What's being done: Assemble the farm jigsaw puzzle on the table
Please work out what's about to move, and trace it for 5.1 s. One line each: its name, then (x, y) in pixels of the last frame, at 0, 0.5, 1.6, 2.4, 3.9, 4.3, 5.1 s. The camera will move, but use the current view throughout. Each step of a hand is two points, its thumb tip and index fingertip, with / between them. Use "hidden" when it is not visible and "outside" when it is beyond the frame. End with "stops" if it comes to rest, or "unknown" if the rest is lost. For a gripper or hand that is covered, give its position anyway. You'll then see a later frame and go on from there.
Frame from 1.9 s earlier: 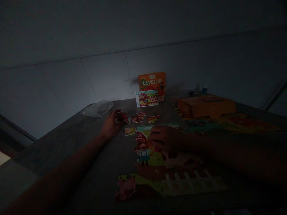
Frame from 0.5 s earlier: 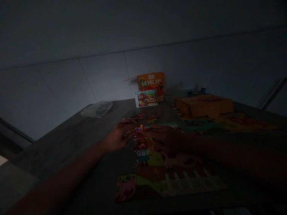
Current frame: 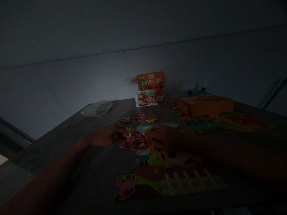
red and blue puzzle piece: (128, 141) (128, 148) (131, 148) (128, 151) stops
green and pink puzzle piece: (130, 129) (130, 129) (130, 129) (130, 129) (130, 129) (128, 128) (138, 141)
left hand: (127, 143)/(128, 145) (128, 154)/(128, 145) (129, 158)/(127, 147) (133, 155)/(132, 150) (130, 135)/(128, 133) (130, 132)/(127, 129) (137, 139)/(137, 138)

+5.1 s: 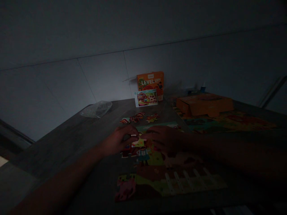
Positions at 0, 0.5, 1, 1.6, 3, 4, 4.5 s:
green and pink puzzle piece: (138, 142) (141, 142) (142, 138) (138, 133) (141, 139) (137, 134) (136, 134)
left hand: (137, 139)/(137, 138) (139, 139)/(142, 137) (137, 139)/(140, 134) (135, 130)/(134, 129) (140, 138)/(138, 133) (131, 133)/(138, 130) (132, 133)/(135, 136)
right hand: (154, 142)/(142, 137) (154, 142)/(141, 137) (153, 141)/(145, 137) (153, 141)/(145, 138) (154, 142)/(149, 142) (154, 140)/(142, 135) (154, 140)/(142, 136)

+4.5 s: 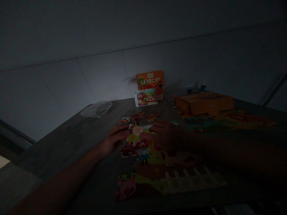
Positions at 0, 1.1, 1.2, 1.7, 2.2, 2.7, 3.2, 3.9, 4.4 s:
green and pink puzzle piece: (136, 134) (137, 134) (137, 136) (141, 141) (137, 139) (134, 139) (134, 140) (125, 146) (115, 153)
left hand: (131, 133)/(134, 135) (135, 134)/(139, 131) (136, 133)/(138, 129) (138, 138)/(138, 139) (136, 133)/(134, 137) (140, 138)/(141, 141) (139, 139)/(140, 139) (126, 141)/(118, 146) (117, 150)/(105, 150)
right hand: (154, 140)/(142, 135) (154, 140)/(143, 137) (153, 142)/(144, 138) (153, 143)/(147, 142) (153, 143)/(143, 141) (155, 143)/(140, 138) (154, 143)/(141, 140) (154, 143)/(150, 142) (155, 142)/(153, 143)

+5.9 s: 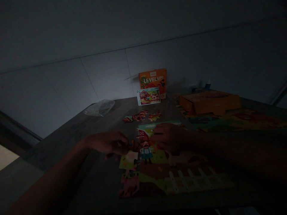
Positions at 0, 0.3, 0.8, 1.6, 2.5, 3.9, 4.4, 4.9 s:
green and pink puzzle piece: (129, 161) (131, 160) (132, 163) (117, 176) (126, 155) (126, 162) (111, 183) (110, 185)
left hand: (129, 156)/(122, 156) (132, 155)/(127, 153) (132, 159)/(126, 154) (118, 186)/(101, 182) (130, 151)/(106, 165) (133, 158)/(136, 156) (113, 181)/(111, 172) (114, 181)/(105, 178)
right hand: (158, 142)/(154, 141) (158, 142)/(155, 142) (158, 142)/(154, 141) (158, 142)/(155, 142) (158, 142)/(154, 141) (157, 141)/(150, 140) stops

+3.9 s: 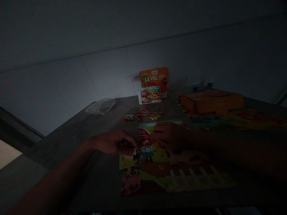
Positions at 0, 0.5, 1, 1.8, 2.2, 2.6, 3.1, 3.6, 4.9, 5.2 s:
green and pink puzzle piece: (128, 160) (112, 181) (111, 182) (128, 156) (132, 154) (133, 153) (129, 147) (124, 136) (119, 146) (121, 147)
left hand: (134, 157)/(137, 155) (115, 179)/(113, 170) (115, 179)/(106, 175) (134, 151)/(126, 153) (134, 145)/(135, 148) (134, 148)/(137, 145) (133, 136)/(135, 138) (125, 128)/(128, 131) (118, 157)/(119, 145) (119, 158)/(122, 146)

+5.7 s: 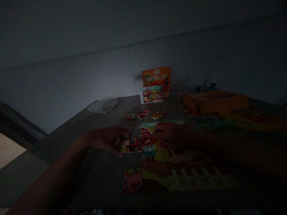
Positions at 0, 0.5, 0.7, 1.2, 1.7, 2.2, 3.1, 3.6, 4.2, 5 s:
green and pink puzzle piece: (124, 146) (124, 146) (124, 146) (119, 159) (126, 160) (120, 135) (122, 135) (122, 135) hidden hidden
barn roof and sky puzzle piece: (131, 116) (131, 116) (131, 116) (131, 116) (131, 116) (131, 116) (132, 121) (135, 130) (136, 133) (135, 129)
left hand: (123, 156)/(127, 144) (122, 156)/(127, 144) (121, 157)/(126, 146) (116, 165)/(119, 155) (129, 156)/(130, 153) (123, 129)/(124, 128) (133, 125)/(132, 118) (134, 128)/(131, 128) (138, 140)/(139, 132) (135, 129)/(140, 129)

